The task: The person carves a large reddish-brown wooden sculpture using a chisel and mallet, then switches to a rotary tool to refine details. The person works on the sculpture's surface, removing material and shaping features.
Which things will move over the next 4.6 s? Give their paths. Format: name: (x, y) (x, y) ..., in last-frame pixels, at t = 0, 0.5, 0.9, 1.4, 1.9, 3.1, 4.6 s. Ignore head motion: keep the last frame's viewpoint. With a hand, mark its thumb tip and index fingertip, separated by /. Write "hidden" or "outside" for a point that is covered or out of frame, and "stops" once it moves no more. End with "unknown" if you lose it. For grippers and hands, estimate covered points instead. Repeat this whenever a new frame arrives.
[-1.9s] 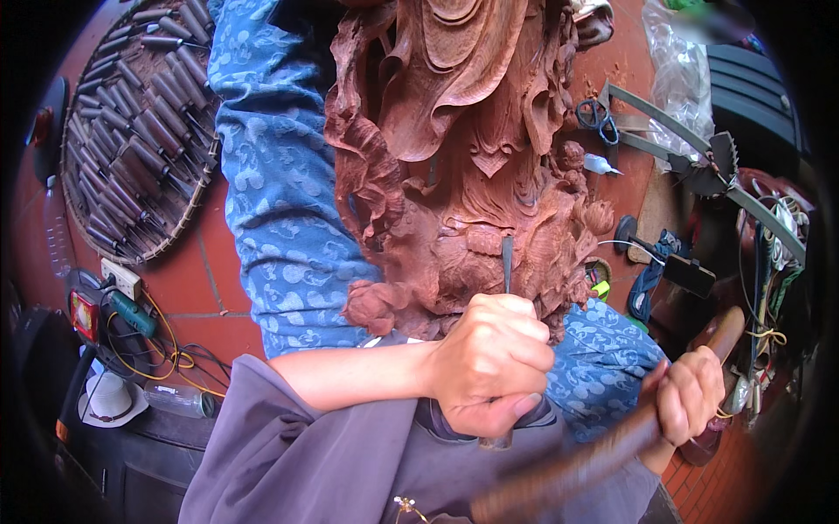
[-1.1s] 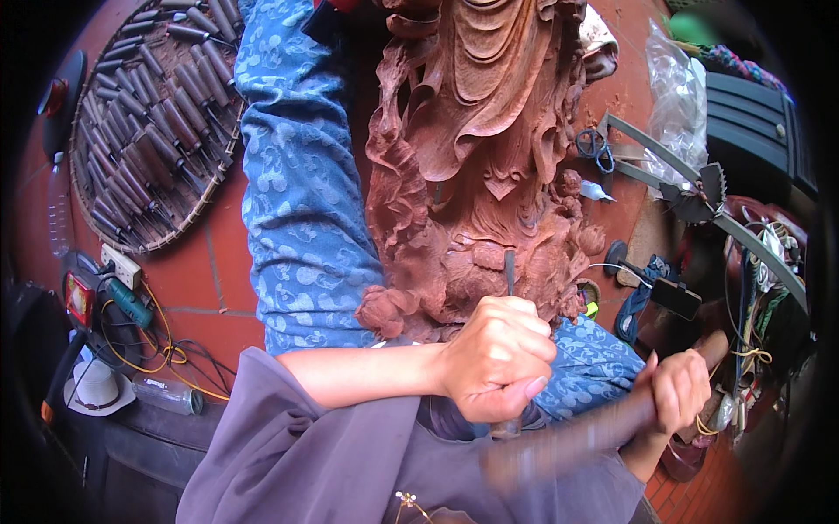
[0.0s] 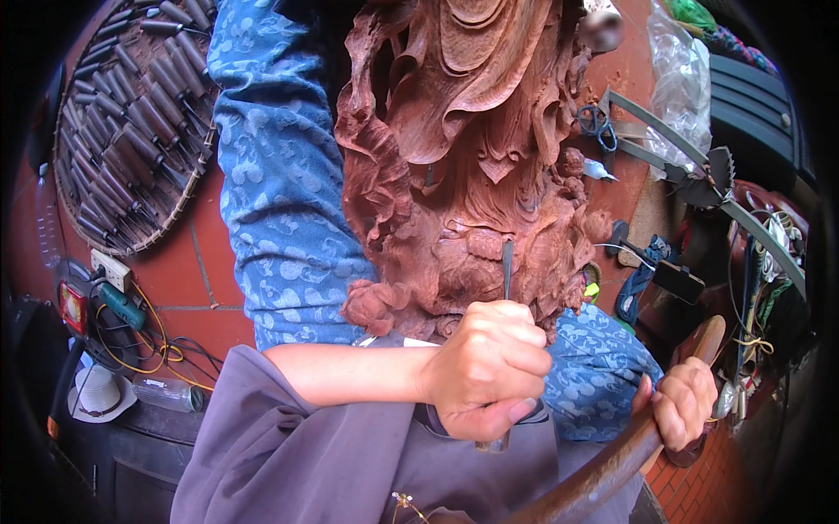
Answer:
long wooden mallet stick: (629, 452) (616, 430) (630, 446) (628, 443) (630, 446) (632, 452) (607, 420)
left hand: (523, 414)/(498, 392) (521, 413)/(498, 390) (524, 405)/(499, 385) (529, 419)/(506, 395) (532, 402)/(499, 386) (531, 395)/(499, 379) (523, 386)/(494, 366)
right hand: (647, 370)/(660, 396) (652, 361)/(658, 385) (657, 359)/(660, 385) (653, 359)/(663, 388) (655, 356)/(661, 386) (654, 360)/(664, 387) (650, 363)/(652, 376)

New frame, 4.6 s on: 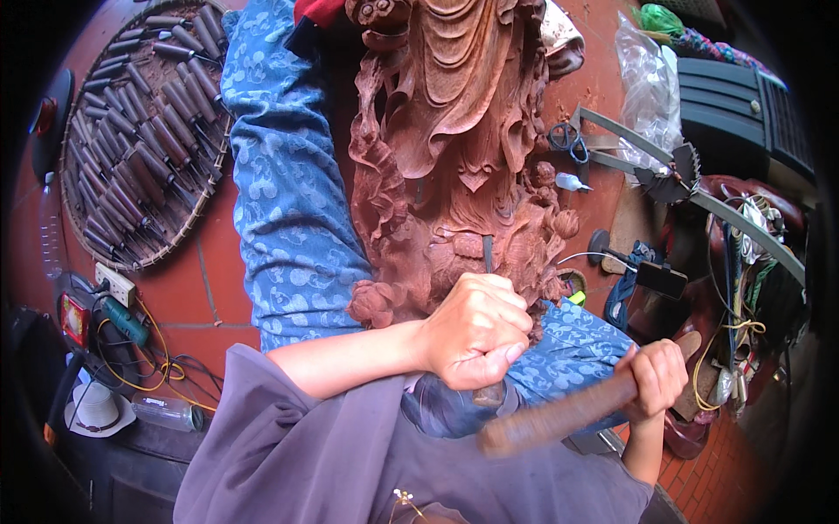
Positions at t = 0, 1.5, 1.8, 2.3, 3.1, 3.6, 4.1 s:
dark-handled carving chisel: (489, 322) (413, 244) (410, 241) (411, 251) (406, 229) (394, 240) (380, 253)
long wooden mallet stick: (598, 400) (550, 375) (550, 370) (559, 360) (426, 270) (502, 253) (590, 281)
left hand: (512, 363)/(484, 349) (417, 268)/(393, 222) (416, 263)/(397, 224) (423, 264)/(406, 237) (422, 249)/(415, 215) (413, 225)/(410, 190) (421, 253)/(396, 204)
right hand: (632, 343)/(635, 353) (583, 356)/(584, 339) (585, 350)/(585, 335) (586, 346)/(586, 332) (575, 251)/(537, 186) (598, 266)/(579, 208) (631, 317)/(639, 286)

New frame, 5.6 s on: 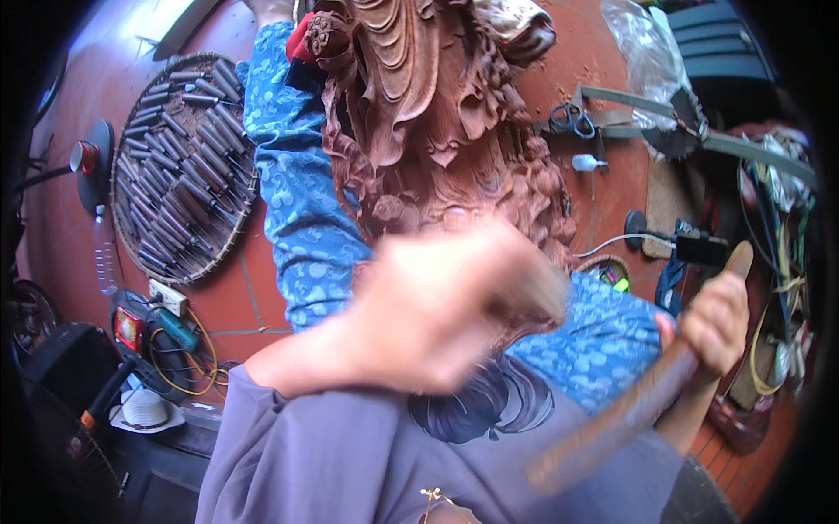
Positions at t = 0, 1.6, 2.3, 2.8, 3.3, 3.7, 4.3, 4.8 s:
dark-handled carving chisel: (505, 295) (496, 314) (491, 303) (483, 297) (487, 292) (502, 287) (516, 277) (519, 270)
long wooden mallet stick: (653, 390) (645, 335) (639, 330) (638, 331) (636, 329) (655, 352) (666, 357) (683, 350)
left hand: (520, 337)/(518, 293) (523, 381)/(509, 370) (515, 382)/(498, 353) (503, 368)/(495, 357) (512, 363)/(497, 354) (550, 354)/(528, 344) (574, 337)/(553, 326) (572, 318)/(556, 310)
right hand: (653, 317)/(685, 316) (634, 299)/(644, 296) (635, 297)/(643, 289) (634, 301)/(642, 289) (635, 301)/(641, 286) (656, 291)/(666, 306) (672, 282)/(685, 296) (671, 271)/(689, 283)

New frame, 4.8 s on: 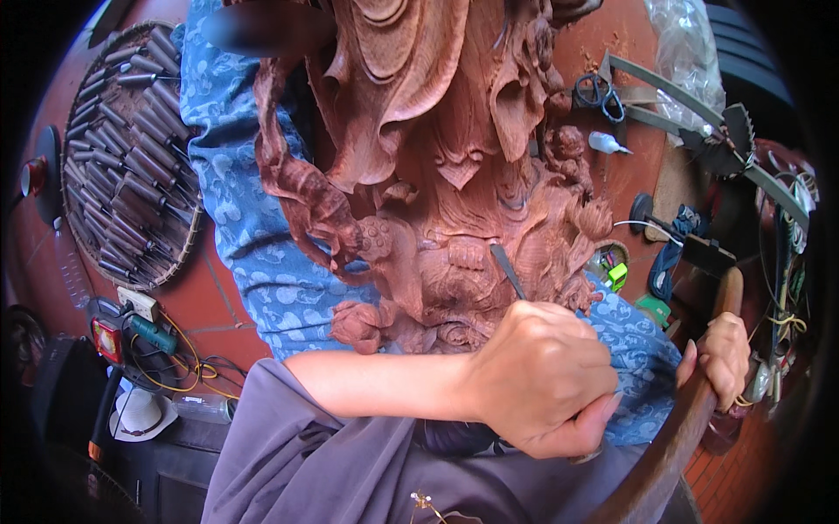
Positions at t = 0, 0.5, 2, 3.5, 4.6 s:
dark-handled carving chisel: (540, 334) (535, 333) (543, 329) (504, 373) (506, 387)
long wooden mallet stick: (682, 426) (684, 418) (659, 413) (607, 387) (614, 419)
left hand: (591, 409)/(576, 395) (582, 401)/(573, 388) (600, 401)/(586, 387) (520, 474)/(506, 441) (520, 446)/(491, 409)
right hand: (695, 337)/(709, 359) (695, 336)/(708, 360) (665, 335)/(691, 352) (624, 372)/(625, 360) (651, 366)/(661, 379)

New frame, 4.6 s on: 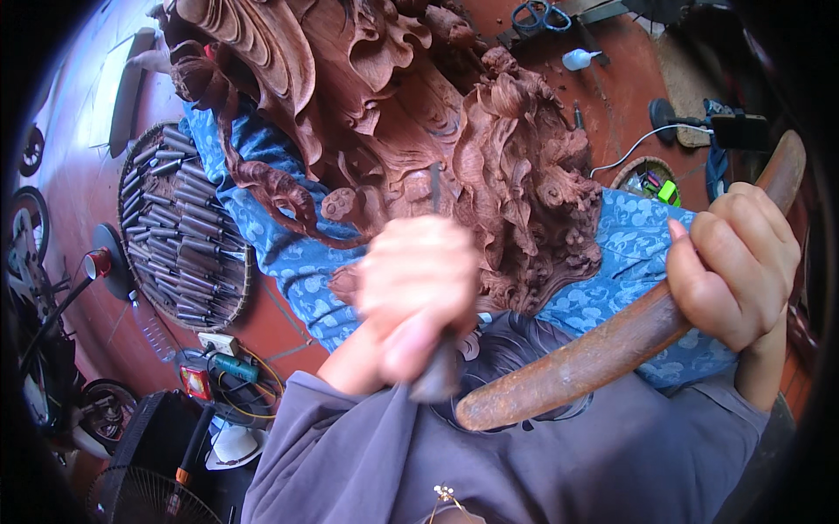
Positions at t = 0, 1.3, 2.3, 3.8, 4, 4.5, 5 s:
dark-handled carving chisel: (435, 282) (365, 258) (241, 177) (317, 232) (322, 225) (318, 231) (308, 229)
long wooden mallet stick: (649, 325) (630, 288) (643, 268) (738, 93) (736, 102) (735, 105) (733, 82)
left hand: (454, 346)/(450, 323) (307, 201)/(391, 279) (121, 92)/(162, 207) (316, 252)/(254, 228) (344, 229)/(273, 212) (354, 227)/(290, 214) (356, 219)/(292, 212)
right hand: (681, 242)/(684, 241) (665, 268)/(657, 243) (685, 241)/(677, 217) (689, 154)/(700, 108) (688, 159)/(700, 114) (688, 161)/(695, 110) (681, 165)/(684, 113)

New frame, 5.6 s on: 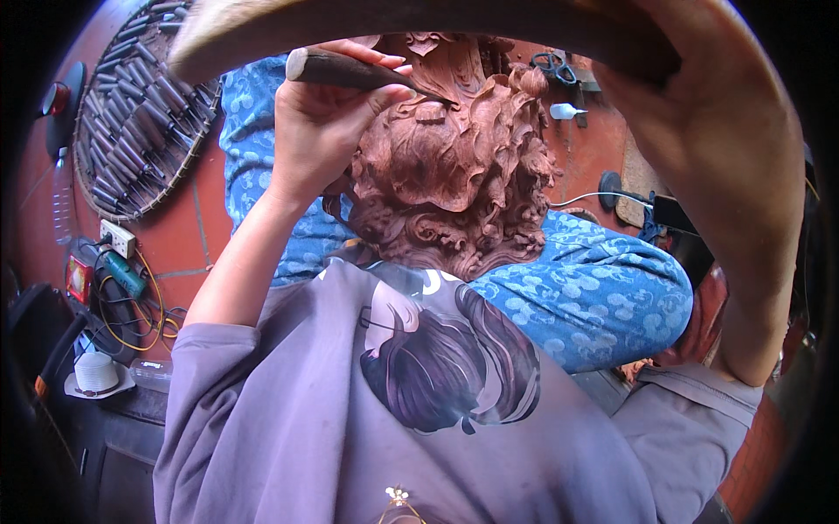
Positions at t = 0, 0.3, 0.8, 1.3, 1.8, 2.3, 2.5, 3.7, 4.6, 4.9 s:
dark-handled carving chisel: (374, 79) (394, 78) (372, 81) (391, 79) (471, 40) (466, 274) (499, 290) hidden (225, 102) (176, 114)
long wooden mallet stick: (485, 16) (501, 38) (560, 49) (556, 54) (621, 74) (633, 256) (629, 251) (616, 253) (625, 242) (648, 253)
left hand: (395, 90)/(392, 65) (403, 95)/(409, 61) (390, 99)/(380, 59) (416, 99)/(423, 62) (479, 54)/outside (481, 307)/(481, 267) (510, 310)/(503, 281) (108, 200)/outside (243, 89)/(235, 86) (188, 116)/(186, 111)
right hand: (647, 127)/(637, 47) (656, 132)/(647, 53) (657, 137)/(643, 56) (662, 142)/(646, 58) (694, 173)/(702, 96) (628, 248)/(629, 237) (627, 244)/(627, 232) (631, 235)/(638, 227) (628, 227)/(632, 222) (663, 243)/(677, 217)

